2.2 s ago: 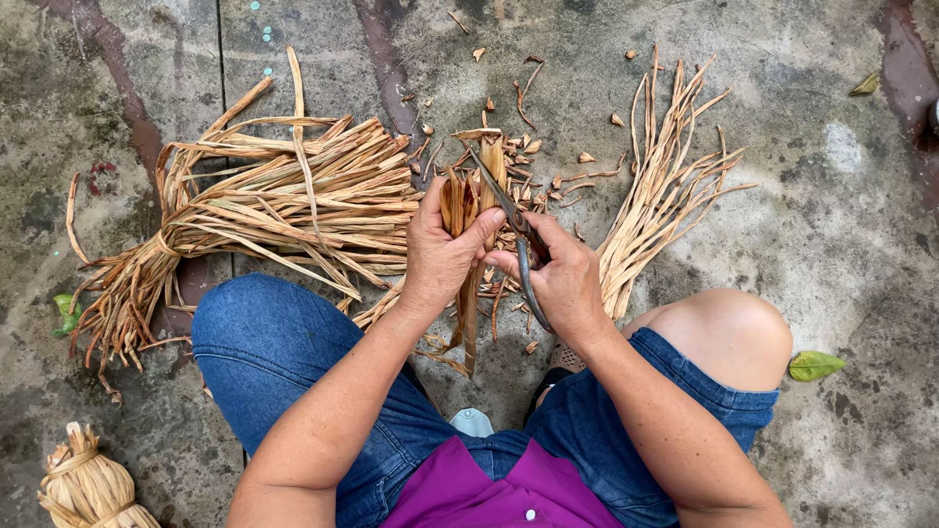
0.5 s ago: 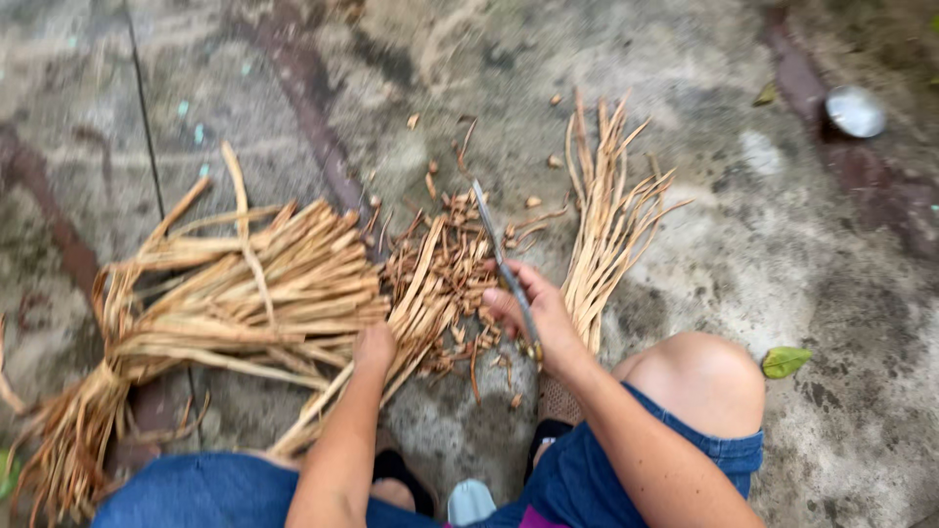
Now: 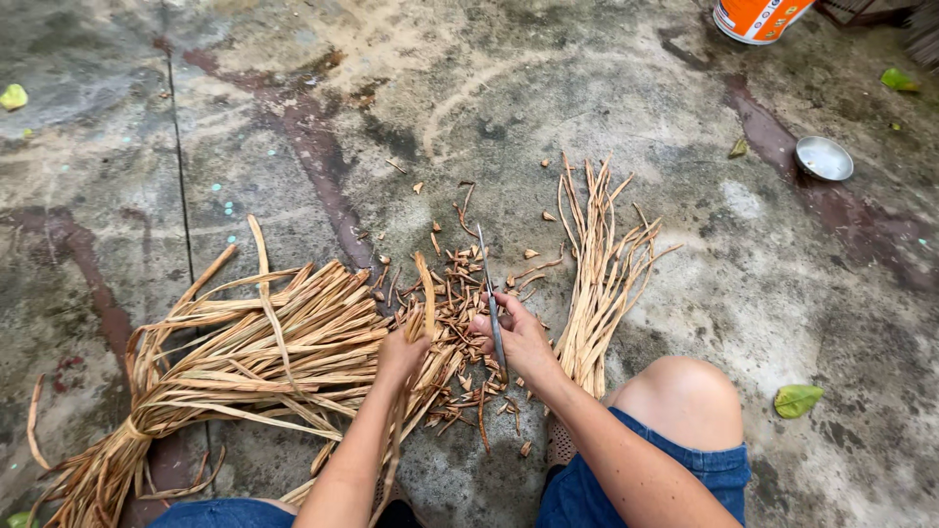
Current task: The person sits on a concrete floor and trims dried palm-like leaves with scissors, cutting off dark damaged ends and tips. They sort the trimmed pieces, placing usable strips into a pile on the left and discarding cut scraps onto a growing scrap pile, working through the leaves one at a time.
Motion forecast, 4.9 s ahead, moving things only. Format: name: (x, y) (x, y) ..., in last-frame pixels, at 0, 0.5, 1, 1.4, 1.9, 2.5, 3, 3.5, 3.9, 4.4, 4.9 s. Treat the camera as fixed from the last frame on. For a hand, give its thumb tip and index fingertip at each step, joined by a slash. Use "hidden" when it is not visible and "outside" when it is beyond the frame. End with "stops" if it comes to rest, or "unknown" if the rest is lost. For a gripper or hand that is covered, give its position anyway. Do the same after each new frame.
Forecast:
metal scissors: (491, 304) (495, 291) (469, 385) (499, 364) (489, 358) (483, 360) (492, 363) (474, 356) (477, 358) (489, 328) (532, 337)
small bunch of dried leaf strips: (403, 359) (431, 399) (389, 355) (404, 374) (426, 374) (430, 379) (417, 404) (425, 388) (425, 383) (420, 376) (498, 319)
left hand: (429, 338)/(424, 333) (464, 380)/(463, 365) (388, 300)/(381, 286) (411, 336)/(414, 315) (444, 342)/(431, 317) (442, 341)/(438, 323) (401, 355)/(427, 330) (439, 344)/(427, 329) (440, 339)/(428, 325) (420, 331)/(416, 315) (428, 343)/(439, 327)
right hand: (475, 316)/(480, 294) (474, 324)/(480, 291) (465, 397)/(459, 353) (472, 410)/(472, 336) (467, 395)/(479, 326) (461, 398)/(478, 332) (464, 397)/(473, 334) (457, 397)/(474, 331) (459, 394)/(470, 339) (452, 384)/(466, 325) (473, 339)/(488, 310)

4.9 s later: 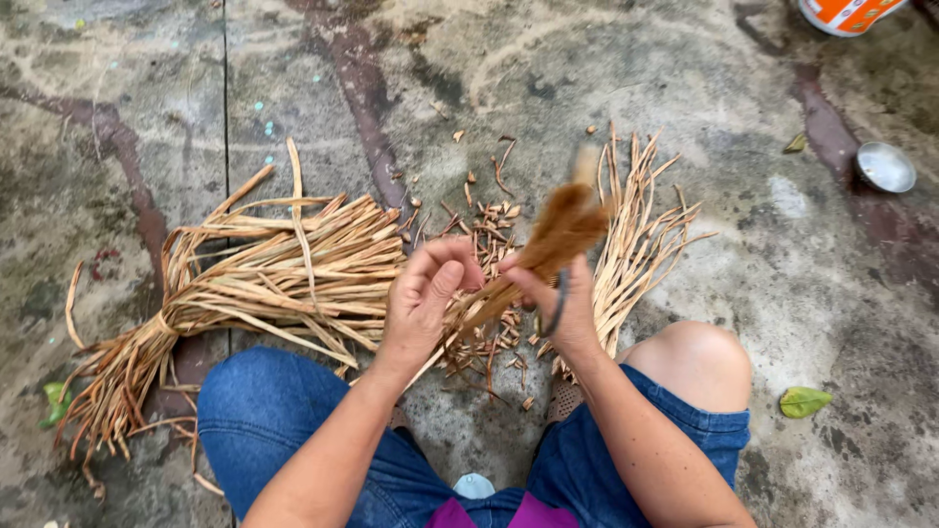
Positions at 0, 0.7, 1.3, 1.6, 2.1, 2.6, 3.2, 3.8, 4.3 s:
metal scissors: (562, 286) (504, 379) (519, 375) (573, 299) (507, 312) (528, 303) (551, 295) (553, 296) (594, 273)
small bunch of dried leaf strips: (531, 264) (394, 276) (350, 298) (356, 317) (413, 286) (419, 285) (428, 280) (451, 300) (442, 300)
left hand: (463, 272)/(472, 262) (346, 197)/(357, 172) (298, 202)/(321, 192) (344, 226)/(368, 227) (444, 267)/(460, 271) (448, 273)/(457, 265) (454, 283)/(459, 257) (463, 317)/(473, 298) (456, 311)/(465, 293)
right hand: (504, 279)/(522, 255) (477, 401)/(466, 352) (523, 382)/(488, 334) (538, 317)/(537, 272) (502, 350)/(497, 312) (503, 344)/(519, 287) (524, 326)/(532, 289) (533, 338)/(534, 291) (566, 293)/(569, 272)

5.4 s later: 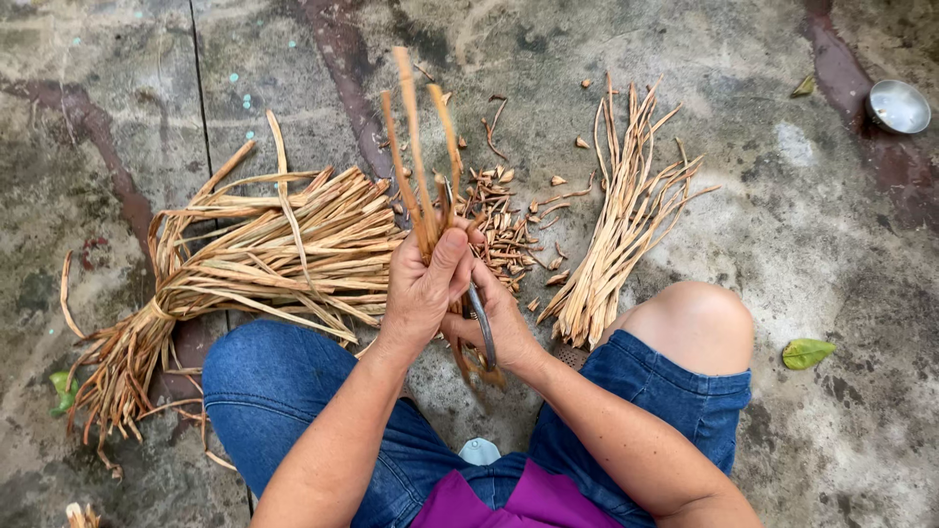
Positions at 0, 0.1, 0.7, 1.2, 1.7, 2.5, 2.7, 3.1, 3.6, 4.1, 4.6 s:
metal scissors: (474, 290) (485, 285) (694, 150) (863, 178) (816, 199) (656, 146) (615, 130) (522, 163) (531, 169) (540, 169) (545, 171)
small bunch of dried leaf strips: (440, 257) (447, 251) (586, 212) (604, 260) (608, 261) hidden hidden hidden hidden hidden hidden
small bunch of dried leaf strips: hidden hidden (416, 314) (416, 314) (416, 314) (380, 314) (374, 258) (459, 243) (476, 246) (470, 261) (466, 262)
left hand: (460, 231)/(477, 231) (471, 254)/(453, 197) (555, 309)/(544, 276) (604, 303)/(586, 266) (544, 290)/(534, 268) (405, 304)/(395, 303) (398, 244)/(392, 250) (480, 262)/(482, 274) (502, 260)/(493, 209) (482, 243)/(495, 231) (487, 253)/(497, 239)
right hand: (445, 313)/(455, 262) (450, 301)/(458, 248) (663, 113)/(668, 124) (891, 128)/(849, 132) (819, 158)/(788, 160) (646, 100)/(637, 105) (593, 107)/(591, 102) (495, 207)/(506, 156) (500, 223)/(516, 173) (515, 214)/(532, 166) (511, 220)/(521, 171)

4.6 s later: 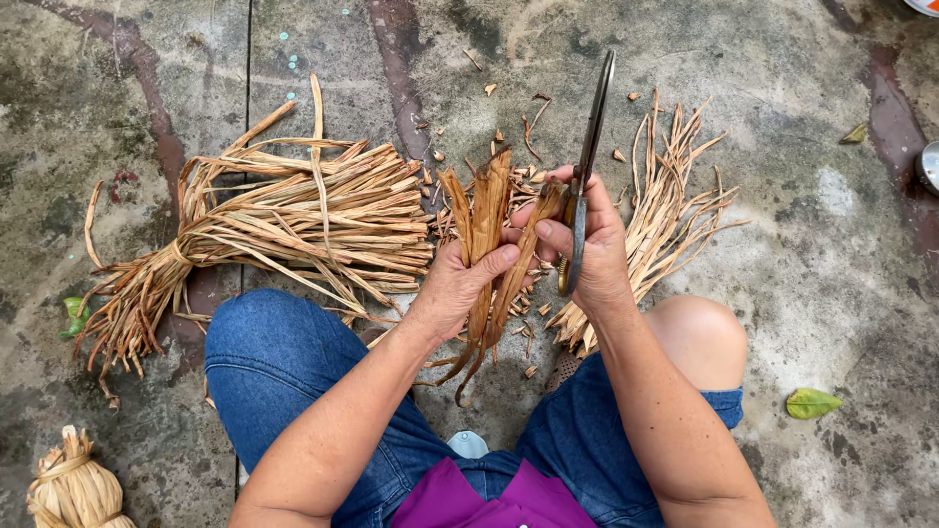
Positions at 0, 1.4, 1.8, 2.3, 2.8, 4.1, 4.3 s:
metal scissors: (581, 179) (512, 250) (514, 241) (549, 219) (565, 215) (509, 239) (515, 238)
small bunch of dried leaf strips: (487, 257) (444, 239) (447, 239) (454, 242) (499, 263) (447, 249) (452, 246)
left hand: (509, 251)/(521, 239) (475, 230)/(476, 202) (477, 228)/(482, 205) (478, 231)/(493, 219) (531, 279)/(514, 237) (469, 222)/(466, 211) (470, 224)/(473, 214)
right hand: (539, 222)/(557, 176) (485, 290)/(500, 215) (483, 276)/(497, 224) (506, 250)/(525, 211) (519, 243)/(548, 204) (481, 268)/(499, 232) (484, 261)/(497, 230)

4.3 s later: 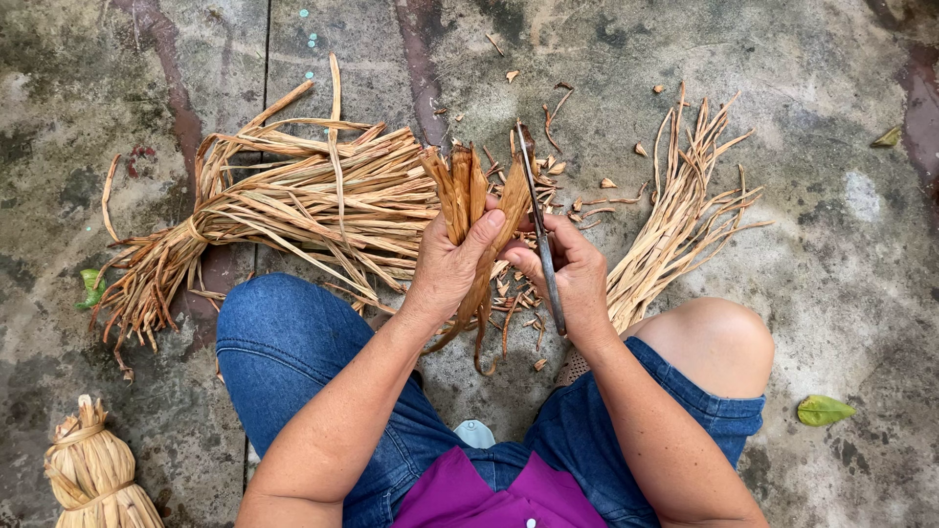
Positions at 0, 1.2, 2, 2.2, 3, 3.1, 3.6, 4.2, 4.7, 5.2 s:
metal scissors: (540, 232) (575, 206) (607, 197) (590, 206) (530, 244) (529, 245) (536, 240) (576, 225) (605, 206) (555, 255)
small bunch of dried leaf strips: (475, 238) (517, 249) (499, 242) (488, 241) (478, 244) (479, 243) (476, 243) (508, 245) (500, 254) (488, 250)
left hand: (495, 216)/(497, 205) (535, 253)/(513, 181) (537, 256)/(514, 215) (514, 235)/(508, 204) (503, 230)/(498, 211) (502, 227)/(499, 210) (500, 225)/(501, 210) (527, 246)/(508, 189) (536, 250)/(522, 210) (509, 230)/(505, 217)
right hand: (507, 254)/(521, 223) (538, 232)/(559, 192) (553, 231)/(576, 193) (535, 239)/(554, 199) (498, 268)/(519, 226) (494, 270)/(520, 224) (503, 261)/(518, 235) (522, 251)/(551, 212) (544, 238)/(569, 206) (513, 259)/(538, 210)

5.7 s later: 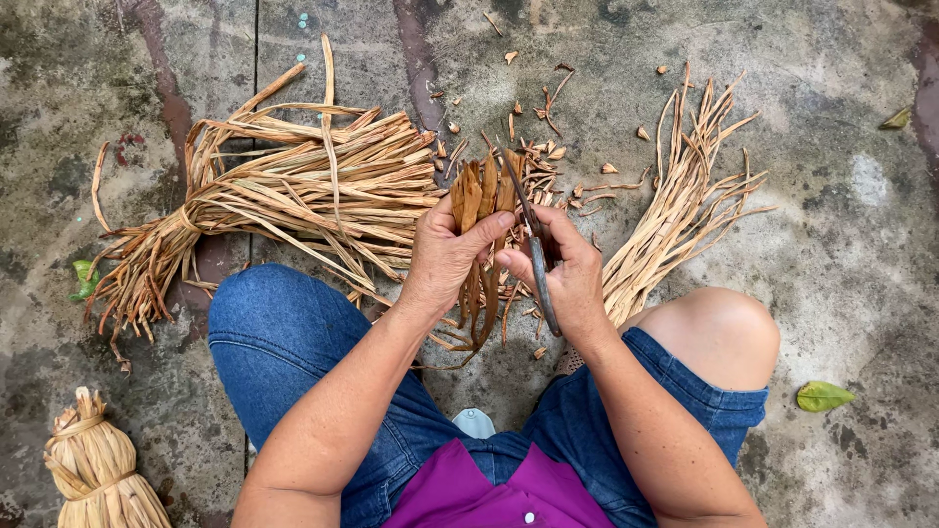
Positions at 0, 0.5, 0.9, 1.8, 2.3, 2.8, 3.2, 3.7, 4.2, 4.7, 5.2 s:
metal scissors: (533, 235) (559, 217) (627, 211) (604, 241) (562, 237) (527, 241) (530, 248) (515, 245) (520, 244) (599, 223) (609, 235)
small bunch of dried leaf strips: (481, 238) (465, 226) (254, 233) (412, 313) (435, 230) (456, 234) (449, 240) (458, 237) (470, 242) (354, 195) (426, 301)
left hand: (506, 218)/(501, 203) (477, 200)/(485, 188) (201, 145)/(194, 134) (447, 293)/(432, 285) (459, 222)/(455, 216) (484, 238)/(457, 215) (458, 218)/(460, 211) (482, 227)/(466, 215) (498, 238)/(480, 220) (376, 171)/(356, 162) (456, 286)/(457, 279)
right hand: (497, 258)/(522, 213) (530, 235)/(535, 218) (603, 216)/(597, 200) (574, 258)/(577, 245) (531, 250)/(545, 226) (499, 266)/(512, 232) (498, 279)/(515, 226) (485, 282)/(522, 226) (493, 266)/(520, 227) (571, 232)/(568, 222) (587, 246)/(581, 236)

